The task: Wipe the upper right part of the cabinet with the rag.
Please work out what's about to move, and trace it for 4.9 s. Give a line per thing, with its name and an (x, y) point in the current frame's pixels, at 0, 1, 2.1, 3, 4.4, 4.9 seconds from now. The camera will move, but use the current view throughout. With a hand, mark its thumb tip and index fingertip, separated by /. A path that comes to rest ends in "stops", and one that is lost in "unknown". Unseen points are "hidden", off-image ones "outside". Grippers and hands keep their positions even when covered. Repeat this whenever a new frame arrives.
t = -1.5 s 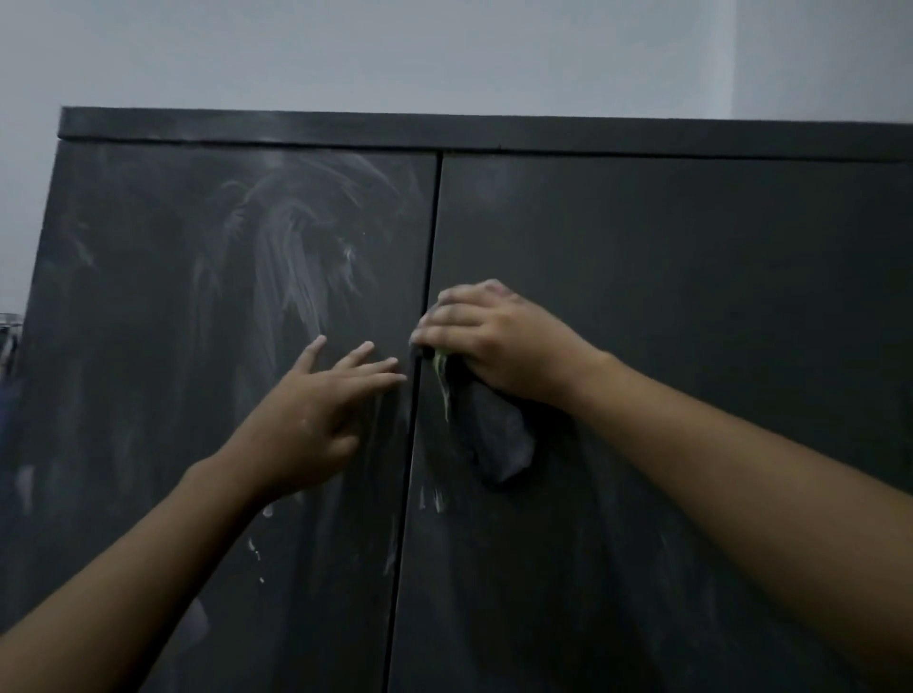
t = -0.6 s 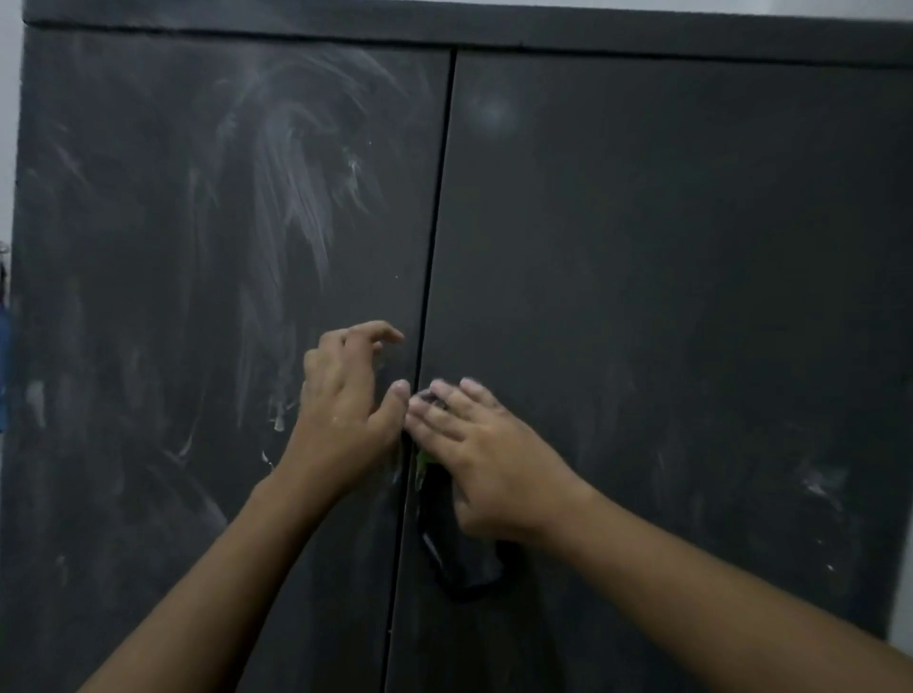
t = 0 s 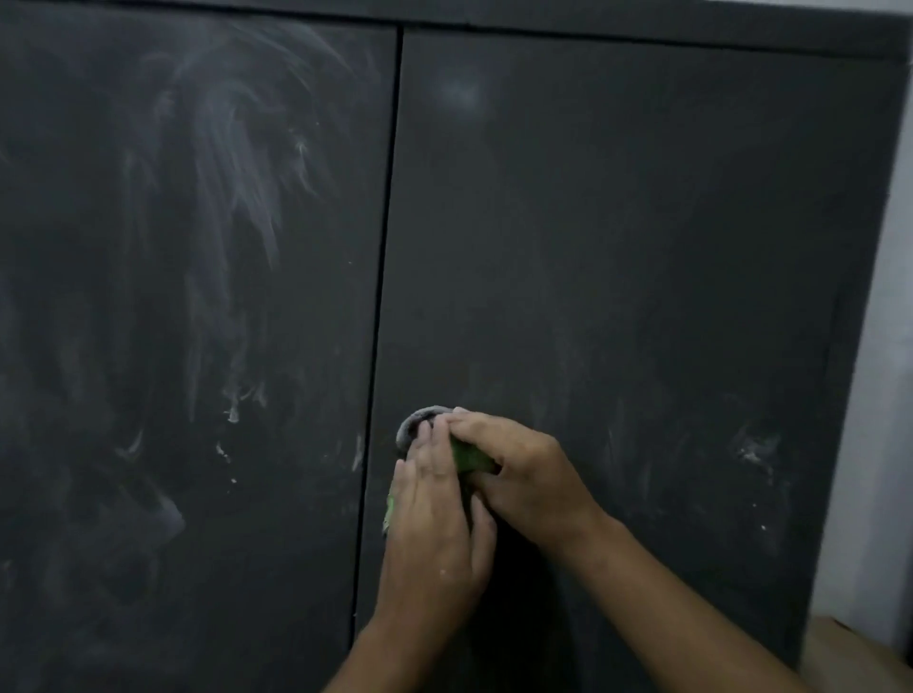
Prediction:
green and gray rag: (439, 464) (617, 368) (677, 362) (767, 444) (704, 576) (760, 545)
left hand: (478, 497)/(441, 417) (654, 371)/(674, 319) (706, 356)/(755, 318) (812, 471)/(879, 442) (733, 563)/(795, 547) (798, 541)/(847, 506)
right hand: (466, 464)/(442, 422) (796, 308)/(798, 258) (853, 290)/(869, 255) (874, 357)/(837, 343) (828, 406)/(826, 367) (829, 413)/(818, 386)

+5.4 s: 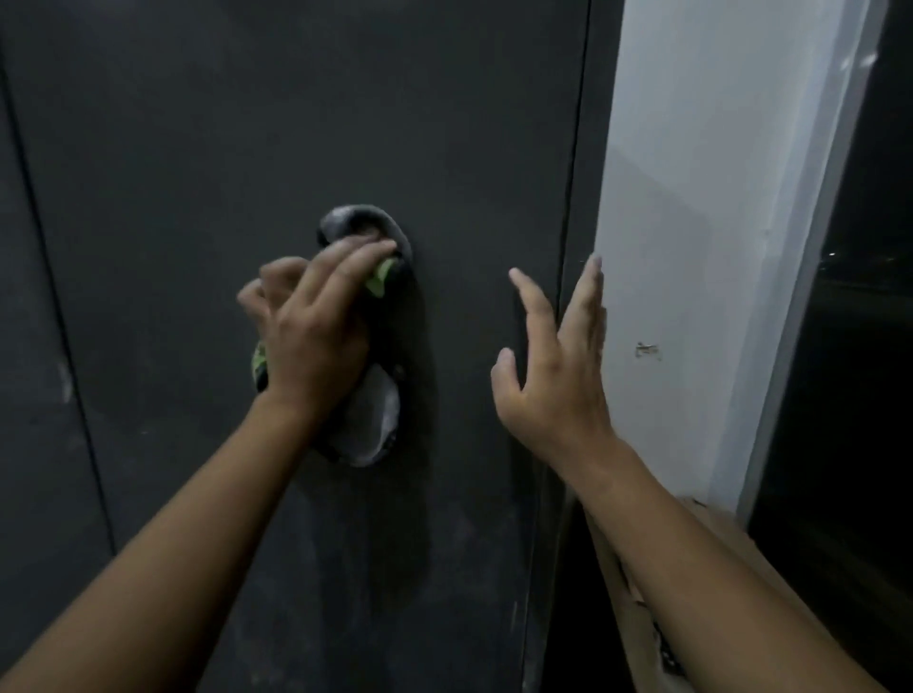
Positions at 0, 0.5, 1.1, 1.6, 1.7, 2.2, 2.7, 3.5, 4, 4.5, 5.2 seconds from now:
green and gray rag: (349, 329) (284, 492) (153, 264) (165, 424) (208, 350) (280, 89) (128, 253) (18, 14) outside (115, 274) (92, 445)
left hand: (346, 282)/(381, 240) (321, 456)/(349, 430) (125, 247)/(107, 148) (222, 364)/(245, 358) (219, 297)/(232, 264) (67, 202)/(86, 143) outside (86, 267)/(103, 202) (87, 274)/(100, 221) (56, 387)/(96, 341) outside/(17, 354)
right hand: (508, 354)/(519, 271) (421, 382)/(403, 307) (329, 369)/(311, 287) (204, 385)/(173, 298) (191, 386)/(194, 276) (292, 54)/outside (119, 241)/(95, 177) outside outside (110, 266)/(79, 201) (64, 414)/(67, 382)

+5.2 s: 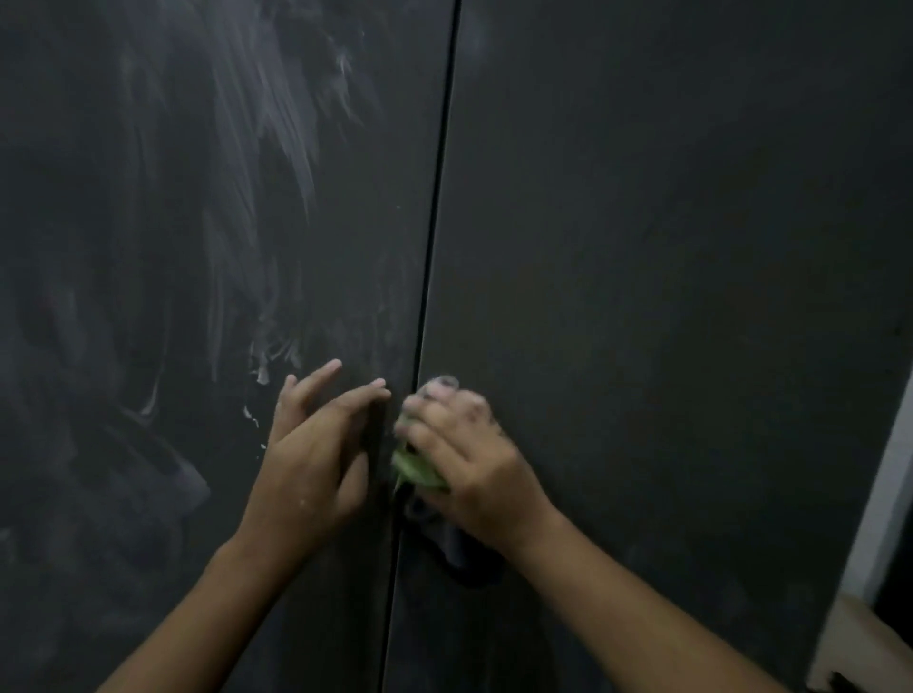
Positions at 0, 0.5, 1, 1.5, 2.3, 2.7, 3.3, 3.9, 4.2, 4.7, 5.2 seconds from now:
green and gray rag: (435, 483) (467, 481) (547, 534) (525, 589) (611, 566) (656, 552) (724, 544) (744, 650) (750, 689) outside outside
left hand: (348, 448)/(380, 388) (369, 517)/(393, 437) (419, 569)/(432, 476) (449, 550)/(451, 468) (607, 553)/(581, 478) (708, 534)/(714, 484) (757, 525)/(767, 487) (787, 657)/(813, 622) outside/(828, 676) outside outside
right hand: (409, 450)/(407, 418) (465, 440)/(461, 404) (537, 504)/(520, 469) (502, 556)/(483, 531) (634, 595)/(579, 497) (806, 449)/(766, 414) (812, 443)/(764, 413) (803, 440)/(768, 414) (804, 441)/(770, 413) (799, 466)/(772, 430) (798, 522)/(756, 480)

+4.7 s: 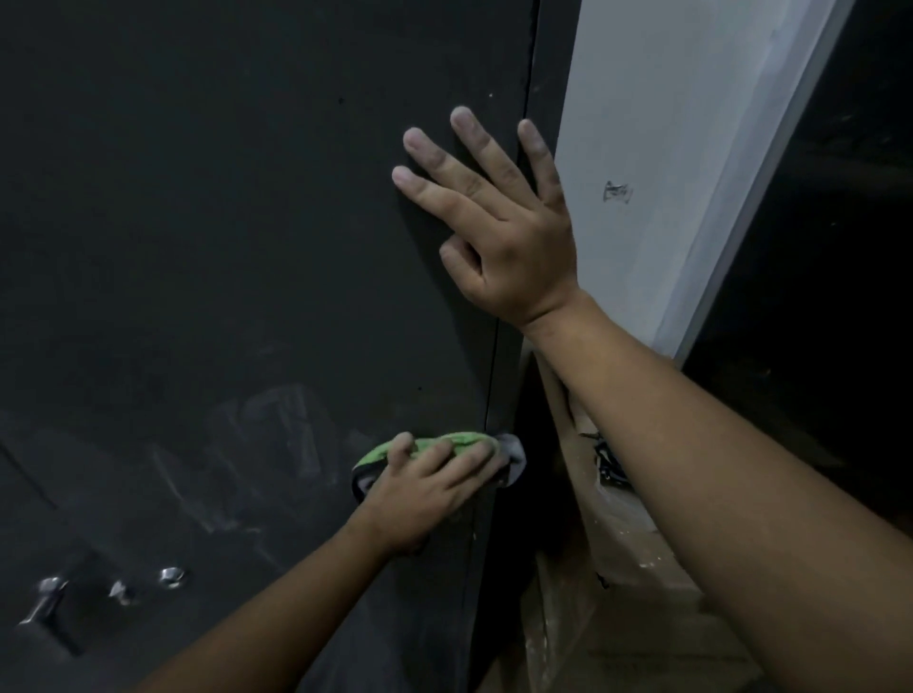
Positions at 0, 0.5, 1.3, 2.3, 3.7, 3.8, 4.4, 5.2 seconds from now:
green and gray rag: (432, 469) (411, 486) (89, 364) (48, 478) (112, 470) (152, 502) (87, 552) (321, 548)
left hand: (441, 503)/(490, 447) (405, 528)/(465, 464) (40, 345)/outside (75, 444)/(63, 407) (178, 491)/(150, 419) (197, 535)/(193, 464) (92, 546)/(119, 512) (342, 568)/(376, 526)
right hand: (459, 208)/(410, 157) (458, 280)/(414, 235) (422, 344)/(395, 301) (190, 400)/(133, 314) (189, 486)/(162, 390) (221, 525)/(200, 438) (259, 544)/(242, 471) (436, 545)/(447, 470)

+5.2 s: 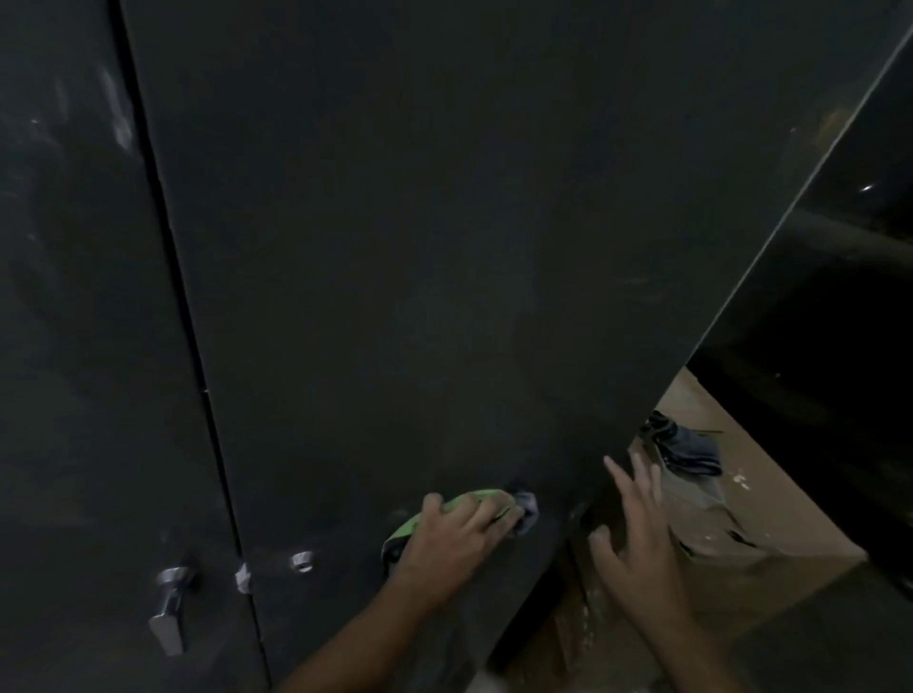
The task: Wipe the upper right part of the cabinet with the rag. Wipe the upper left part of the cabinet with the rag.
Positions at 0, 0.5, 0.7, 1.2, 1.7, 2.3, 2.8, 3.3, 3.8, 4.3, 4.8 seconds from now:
green and gray rag: (456, 529) (544, 363) (638, 329) (574, 462) (743, 142) (715, 280) (658, 122) outside outside outside outside
left hand: (482, 547)/(511, 506) (541, 355)/(572, 292) (667, 333)/(694, 262) (563, 502)/(619, 439) (784, 57)/(853, 2) (783, 232)/(786, 205) (685, 3)/outside outside outside outside unknown
right hand: (599, 522)/(608, 454) (638, 450)/(648, 407) (662, 430)/(656, 403) (678, 449)/(672, 426) (658, 392)/(658, 355) (623, 390)/(641, 362) (667, 379)/(730, 290) (885, 50)/(860, 37) outside outside unknown

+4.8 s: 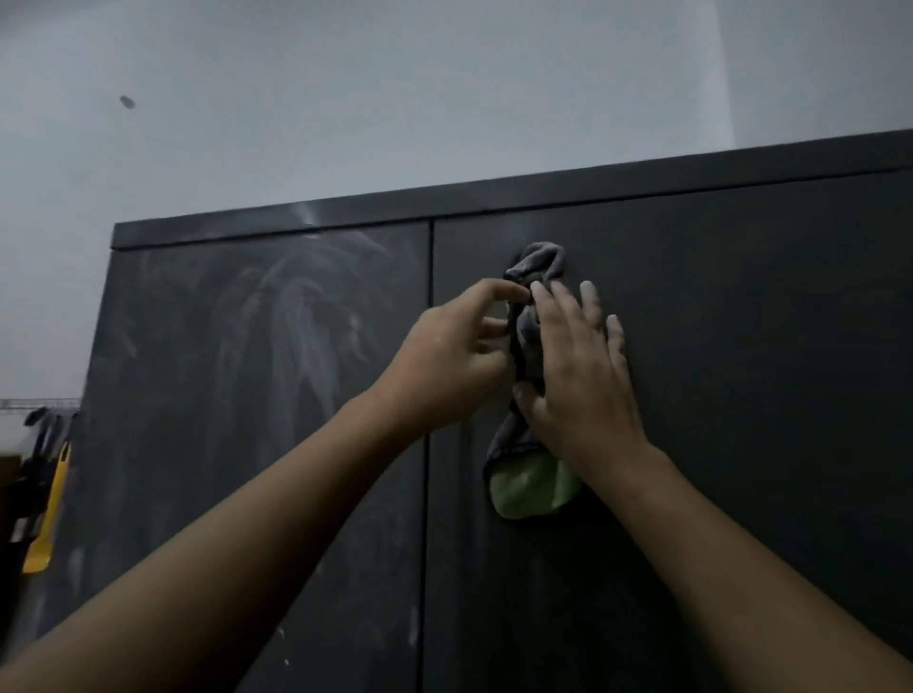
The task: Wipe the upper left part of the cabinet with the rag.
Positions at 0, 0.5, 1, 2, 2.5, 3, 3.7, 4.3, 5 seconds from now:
green and gray rag: (528, 386) (404, 340) (378, 295) (220, 304) (152, 295) (157, 338) (131, 390) (132, 339) (77, 551)
left hand: (505, 347)/(530, 293) (259, 297)/(248, 247) (194, 286)/(198, 250) (226, 243)/(181, 191) (132, 243)/(144, 204) (183, 296)/(180, 260) (136, 348)/(147, 337) (124, 285)/(135, 267) (87, 505)/(104, 476)
right hand: (519, 384)/(539, 285) (345, 274)/(371, 235) (350, 224)/(347, 200) (206, 210)/(196, 212) (249, 216)/(262, 205) (246, 219)/(263, 204) (241, 228)/(265, 207) (232, 245)/(265, 208) (201, 282)/(220, 219)

